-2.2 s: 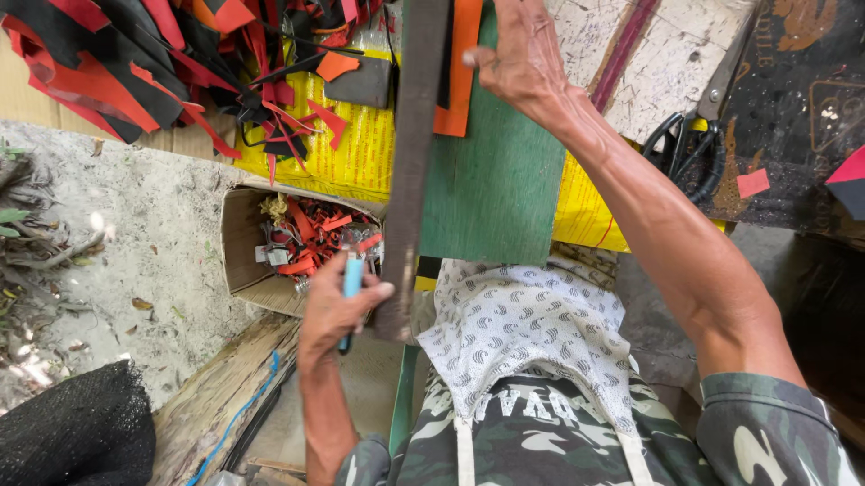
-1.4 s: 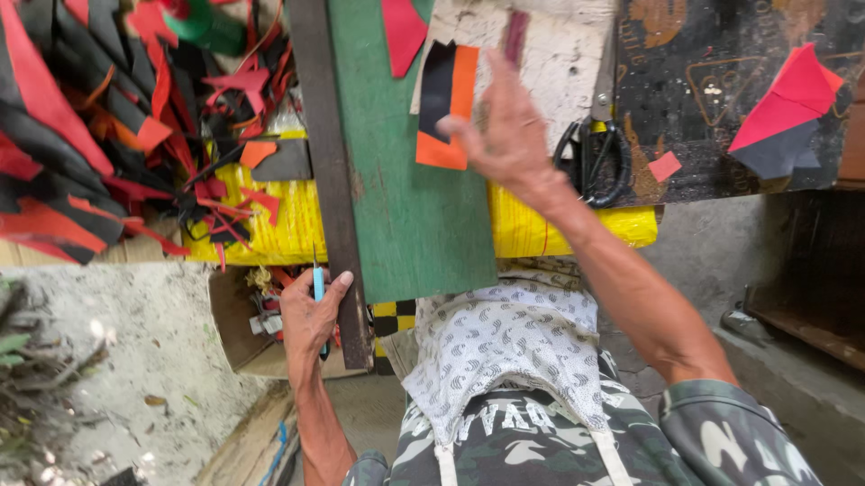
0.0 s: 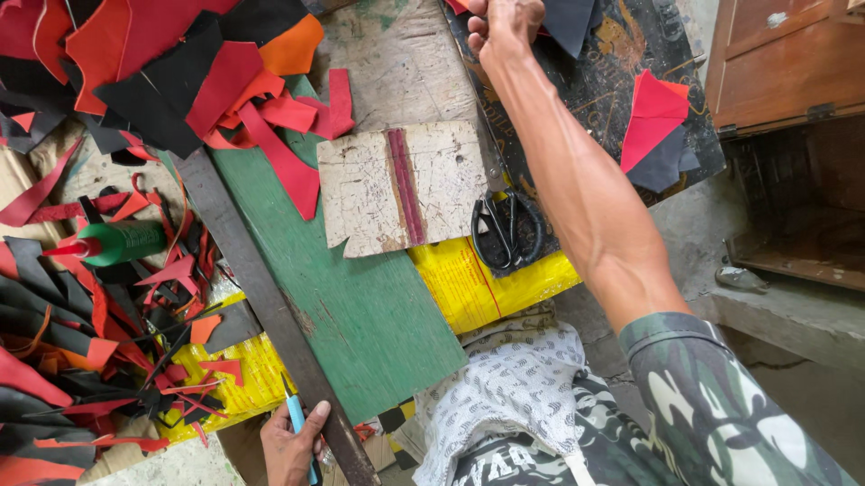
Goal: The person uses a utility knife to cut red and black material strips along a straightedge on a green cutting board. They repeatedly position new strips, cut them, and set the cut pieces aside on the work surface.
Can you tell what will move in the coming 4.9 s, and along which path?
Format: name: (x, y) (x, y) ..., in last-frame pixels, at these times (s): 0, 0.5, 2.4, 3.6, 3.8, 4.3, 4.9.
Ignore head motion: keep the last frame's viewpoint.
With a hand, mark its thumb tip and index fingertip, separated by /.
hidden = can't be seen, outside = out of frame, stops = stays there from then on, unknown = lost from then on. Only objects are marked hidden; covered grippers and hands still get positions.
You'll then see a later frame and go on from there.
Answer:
light blue utility knife: (296, 414) (300, 419) (304, 408) (318, 396) (318, 397) (320, 394) (326, 385)
long dark straightedge: (270, 304) (272, 308) (288, 307) (304, 294) (303, 295) (304, 292) (310, 286)
orange and black leather panel: (459, 4) outside outside (510, 48) stops
bunch of red leather scraps: (284, 151) (284, 151) (284, 151) (377, 84) (385, 92) (364, 83) (373, 100)
left hand: (324, 405)/(311, 418) (328, 410)/(318, 420) (334, 398)/(321, 403) (345, 385)/(335, 381) (346, 385)/(337, 381) (346, 383)/(336, 378) (352, 377)/(344, 371)
right hand: outside outside (549, 1)/outside (344, 40)/(351, 44) (344, 60)/(356, 52) (338, 84)/(344, 60) (360, 64)/(353, 52)

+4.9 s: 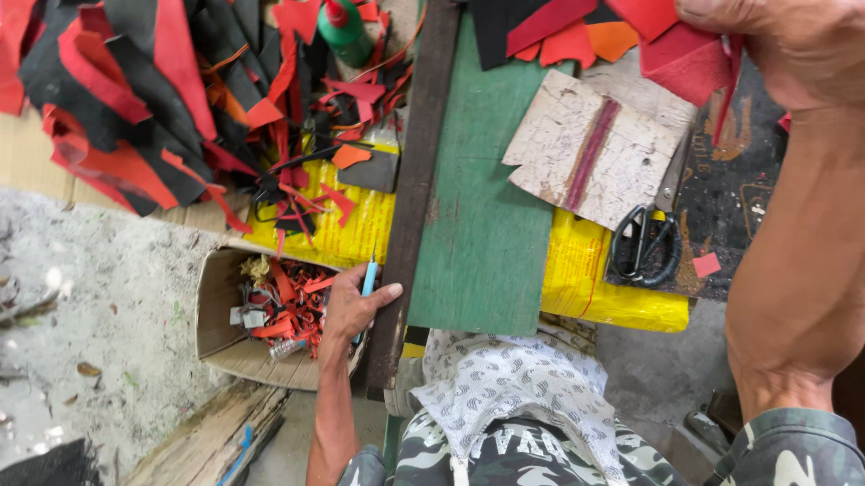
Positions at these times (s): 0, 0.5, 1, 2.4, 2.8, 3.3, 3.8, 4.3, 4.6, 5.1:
light blue utility knife: (369, 281) (382, 273) (389, 269) (354, 287) (346, 281) (342, 282) stops
long dark straightedge: (411, 189) (420, 206) (426, 208) (396, 189) (385, 177) (379, 177) (374, 171) stops
red and black leather panel: (527, 20) (527, 20) (527, 20) hidden (589, 160) (574, 169) (572, 169) stops
bunch of red leather scraps: (687, 54) (375, 88) (374, 97) (238, 110) stops
left hand: (397, 288)/(389, 280) (411, 280)/(403, 270) (417, 279)/(408, 270) (383, 291)/(377, 286) (374, 285)/(365, 283) (370, 285)/(360, 284) (363, 286)/(354, 286) stops
right hand: (702, 16)/(704, 2) (367, 91)/(365, 45) (375, 114)/(378, 68) unknown

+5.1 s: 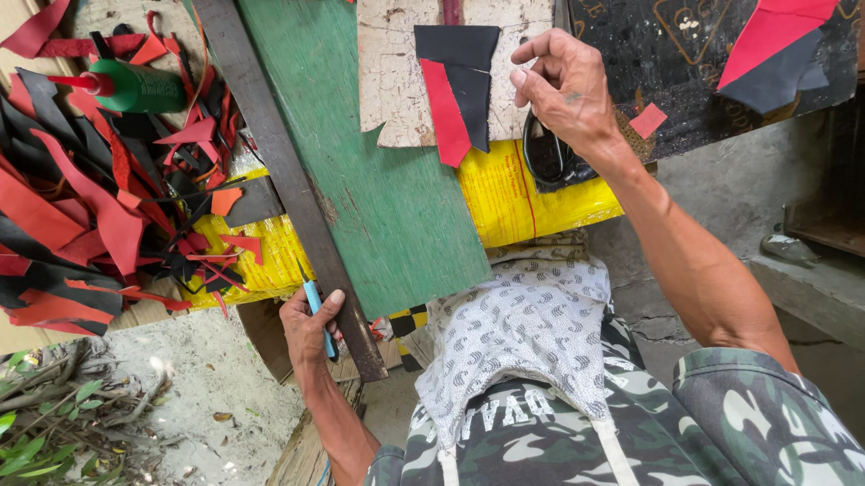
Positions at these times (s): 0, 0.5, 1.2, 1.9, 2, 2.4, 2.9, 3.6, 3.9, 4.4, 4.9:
light blue utility knife: (314, 300) (313, 300) (314, 298) (317, 297) (317, 297) (326, 294) (292, 317) (383, 315) (375, 319) (383, 323) (382, 323)
long dark straightedge: (292, 182) (292, 183) (293, 183) (296, 184) (297, 185) (314, 192) (308, 240) (363, 197) (356, 197) (363, 192) (363, 192)
red and black leather panel: (454, 89) (454, 89) (454, 89) (457, 88) (457, 86) (410, 55) (363, 177) (344, 136) stops
left hand: (339, 291)/(333, 295) (339, 292)/(334, 294) (340, 293)/(334, 294) (342, 291)/(337, 291) (343, 291)/(336, 293) (350, 285)/(342, 293) (313, 304)/(318, 297) (393, 297)/(403, 310) (383, 300)/(399, 312) (390, 303)/(403, 325) (391, 304)/(406, 324)
right hand: (516, 73)/(519, 59) (521, 67)/(524, 53) (492, 90)/(485, 80) (461, 94)/(470, 29) (463, 84)/(472, 25) (466, 65)/(464, 9) (403, 192)/(405, 181) (362, 141)/(362, 125) (371, 147)/(369, 123) (373, 149)/(359, 115) (376, 151)/(363, 115)

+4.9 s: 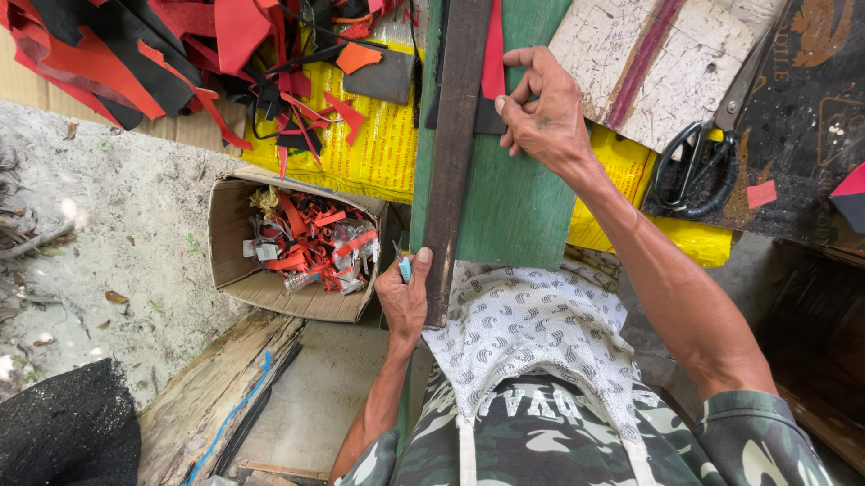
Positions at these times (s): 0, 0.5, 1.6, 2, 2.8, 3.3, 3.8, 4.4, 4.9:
light blue utility knife: (404, 267) (404, 268) (404, 267) (404, 267) (379, 260) (416, 77) (437, 39) (438, 36) (438, 46)
red and black leather panel: (487, 73) (487, 75) (486, 75) (485, 75) (484, 48) (486, 48) (485, 56) stops
left hand: (424, 253)/(425, 279) (424, 252)/(424, 280) (423, 251)/(421, 282) (425, 252)/(420, 283) (397, 248)/(398, 265) (416, 89)/(419, 70) (437, 45)/(439, 36) (440, 36)/(440, 65) (437, 52)/(432, 73)
right hand: (503, 98)/(509, 57) (502, 102)/(509, 52) (499, 103)/(505, 51) (499, 104)/(504, 51) (449, 129)/(463, 13) (460, 140)/(461, 19) stops

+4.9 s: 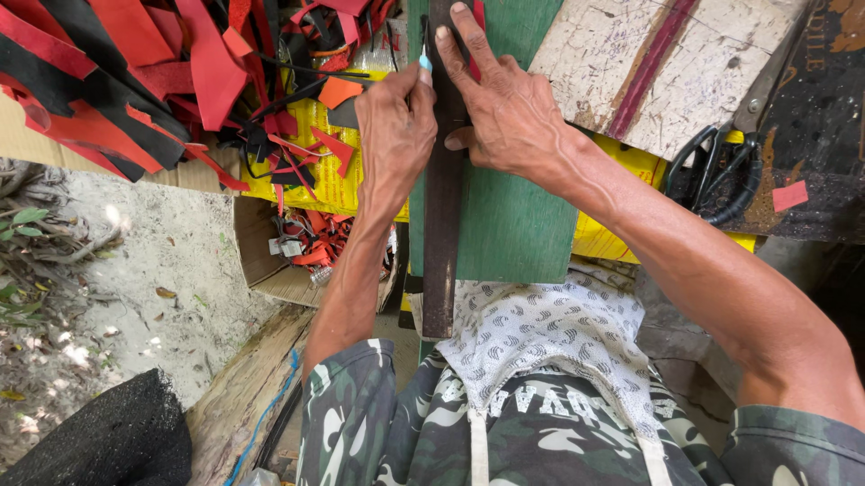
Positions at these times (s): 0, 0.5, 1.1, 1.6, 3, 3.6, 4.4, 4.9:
light blue utility knife: (424, 62) (425, 109) (424, 195) (422, 49) (426, 110) (423, 192) (424, 51) (425, 53)
left hand: (424, 70)/(421, 89) (427, 117)/(424, 125) (421, 204)/(421, 191) (424, 53)/(434, 68) (424, 125)/(424, 128) (420, 201)/(421, 190) (424, 54)/(431, 62) (423, 59)/(422, 73)

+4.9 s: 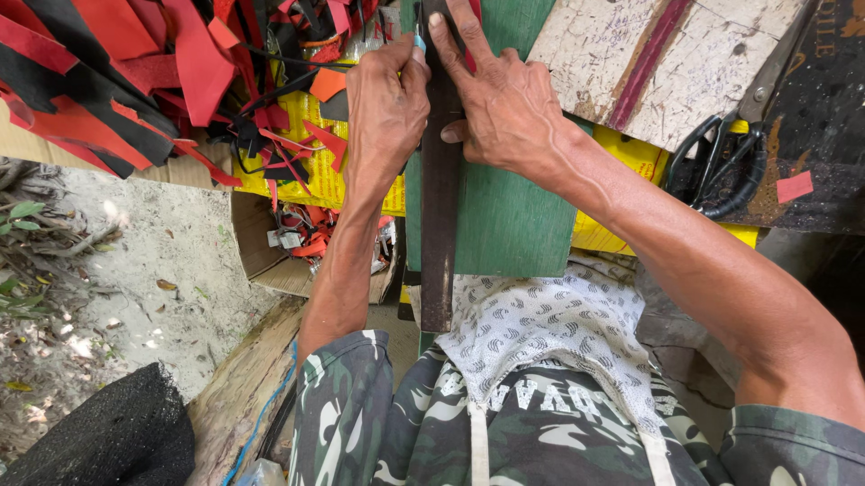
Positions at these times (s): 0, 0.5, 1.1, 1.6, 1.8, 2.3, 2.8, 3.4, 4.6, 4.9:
light blue utility knife: (419, 42) (419, 86) (421, 144) (405, 178) (414, 74) (418, 39) (419, 47) (421, 112) (403, 124) (417, 39)
left hand: (417, 48)/(417, 62) (417, 100)/(419, 101) (417, 157)/(419, 145) (407, 187)/(406, 165) (414, 90)/(417, 67) (417, 42)/(427, 64) (415, 54)/(413, 70) (418, 125)/(418, 125) (400, 143)/(405, 120) (418, 45)/(429, 49)

